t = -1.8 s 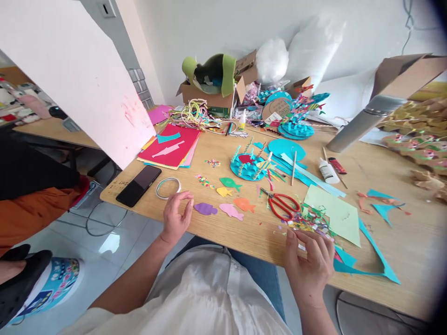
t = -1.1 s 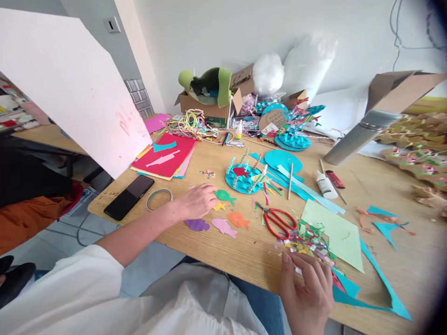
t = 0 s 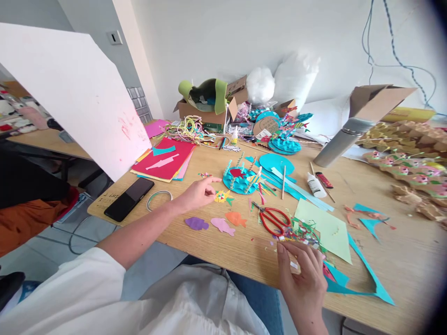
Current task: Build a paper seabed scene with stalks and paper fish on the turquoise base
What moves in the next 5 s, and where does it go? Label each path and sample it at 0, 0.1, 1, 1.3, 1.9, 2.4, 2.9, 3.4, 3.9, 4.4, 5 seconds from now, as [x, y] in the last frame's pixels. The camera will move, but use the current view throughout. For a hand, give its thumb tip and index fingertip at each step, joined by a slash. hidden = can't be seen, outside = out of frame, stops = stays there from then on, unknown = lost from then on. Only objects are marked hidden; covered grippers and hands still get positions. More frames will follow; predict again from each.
yellow paper fish: [223, 196] [224, 196] [254, 169] [266, 163] [263, 168] [263, 168] [263, 165] [256, 157] [243, 160] stops
left hand: [214, 195]/[222, 182] [215, 195]/[224, 179] [223, 173]/[228, 152] [240, 158]/[246, 145] [254, 165]/[267, 151] [253, 166]/[265, 154] [249, 156]/[257, 144] [240, 162]/[244, 151] [240, 170]/[244, 163] [236, 168]/[243, 164] [237, 165]/[243, 163]
right hand: [280, 248]/[279, 247] [279, 238]/[278, 237] [260, 169]/[262, 174] [268, 163]/[273, 166] [266, 169]/[268, 172] [266, 170]/[267, 171] [267, 167]/[267, 169] [258, 160]/[260, 162] [248, 162]/[250, 164] stops

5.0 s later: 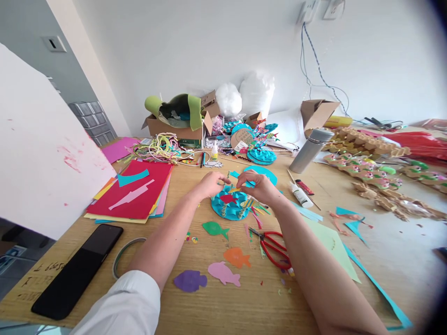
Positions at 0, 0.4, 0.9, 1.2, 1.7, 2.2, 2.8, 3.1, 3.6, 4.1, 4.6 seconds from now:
purple paper fish: [190, 280] [190, 280] [190, 280] [190, 280] [190, 280] [190, 280] [190, 280] [190, 280] [190, 280] [190, 280] [186, 304]
left hand: [225, 188]/[231, 184] [222, 183]/[232, 184] [228, 176]/[234, 186] [233, 189]/[233, 185] [231, 189]/[232, 185] [234, 189]/[232, 184] [232, 188]/[231, 186] [230, 187]/[230, 181] [228, 188]/[227, 166] [201, 287]/[205, 277] outside/[189, 314]
right hand: [238, 188]/[238, 189] [236, 187]/[236, 187] [234, 188]/[235, 187] [236, 187]/[234, 184] [236, 187]/[233, 183] [236, 187]/[233, 182] [243, 175]/[244, 172] [263, 156]/[266, 158] [254, 189]/[254, 188] [224, 312]/[220, 306] [221, 323]/[220, 323]

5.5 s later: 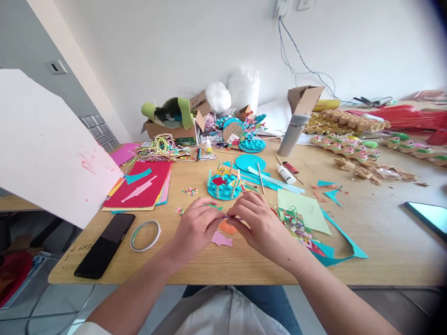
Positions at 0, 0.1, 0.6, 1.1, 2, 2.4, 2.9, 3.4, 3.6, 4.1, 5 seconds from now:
purple paper fish: [225, 216] [229, 214] [244, 170] stops
left hand: [223, 217]/[229, 219] [228, 213]/[231, 216] [225, 176]/[219, 162] [236, 151]/[238, 154] [238, 155]/[240, 156] [242, 155]/[243, 156] [243, 156]/[244, 157] [239, 166]/[241, 155] [234, 171]/[242, 155] stops
right hand: [228, 220]/[228, 220] [232, 214]/[233, 218] [248, 170]/[251, 171] [244, 169]/[249, 169] [244, 169]/[247, 169] [243, 172]/[244, 172] [242, 174]/[243, 172] [242, 173]/[242, 171] [242, 173]/[242, 171] [239, 174]/[241, 172] [237, 174]/[242, 173]

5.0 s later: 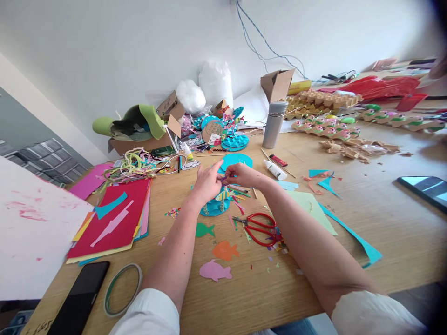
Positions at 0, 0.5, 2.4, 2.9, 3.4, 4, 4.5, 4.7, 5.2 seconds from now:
pink paper fish with a striped side: [214, 271] [214, 271] [214, 271] [215, 264] [201, 250] [202, 253] [202, 234] [202, 230] [203, 229]
left hand: [217, 182]/[224, 162] [216, 182]/[224, 162] [208, 287]/[213, 274] [203, 273]/[212, 257] [193, 258]/[194, 228] [193, 256]/[199, 222] [194, 238]/[188, 208] [194, 233]/[188, 205] [196, 230]/[190, 204]

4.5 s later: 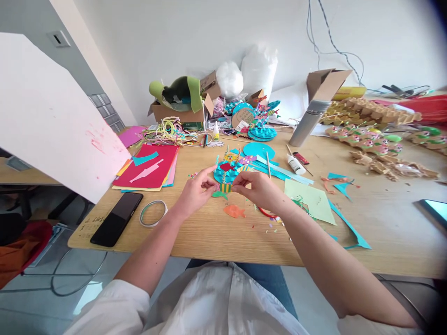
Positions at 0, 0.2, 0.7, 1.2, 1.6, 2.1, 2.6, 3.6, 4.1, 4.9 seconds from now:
pink paper fish with a striped side: [225, 187] [226, 183] [227, 183] [236, 154] [220, 146] [216, 145] [219, 141] [217, 151] [214, 153] [212, 157]
left hand: [218, 187]/[218, 166] [220, 184]/[218, 164] [222, 181]/[218, 165] [217, 151]/[213, 140] [202, 136]/[205, 138] [208, 141]/[212, 142] [221, 161]/[219, 155] [220, 161]/[217, 160] [218, 160]/[215, 159] unknown
right hand: [234, 188]/[234, 190] [235, 183]/[235, 186] [233, 183]/[236, 187] [242, 155]/[245, 157] [225, 146]/[227, 147] [219, 146]/[223, 146] [221, 143]/[225, 141] [220, 151]/[222, 151] [216, 153]/[219, 152] [217, 157]/[218, 157]

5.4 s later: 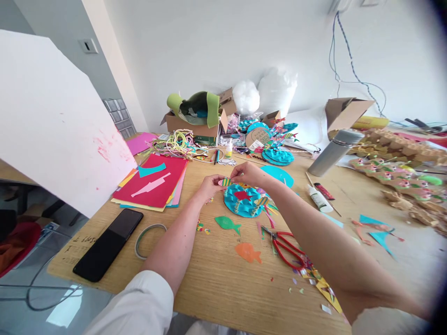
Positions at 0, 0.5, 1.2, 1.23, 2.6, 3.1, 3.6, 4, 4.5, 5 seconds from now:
right hand: [232, 182]/[232, 181] [231, 181]/[232, 181] [232, 180]/[231, 180] [232, 180]/[231, 180] [232, 177]/[233, 178] [243, 187]/[241, 182] [248, 189]/[242, 185] [248, 190]/[241, 186] stops

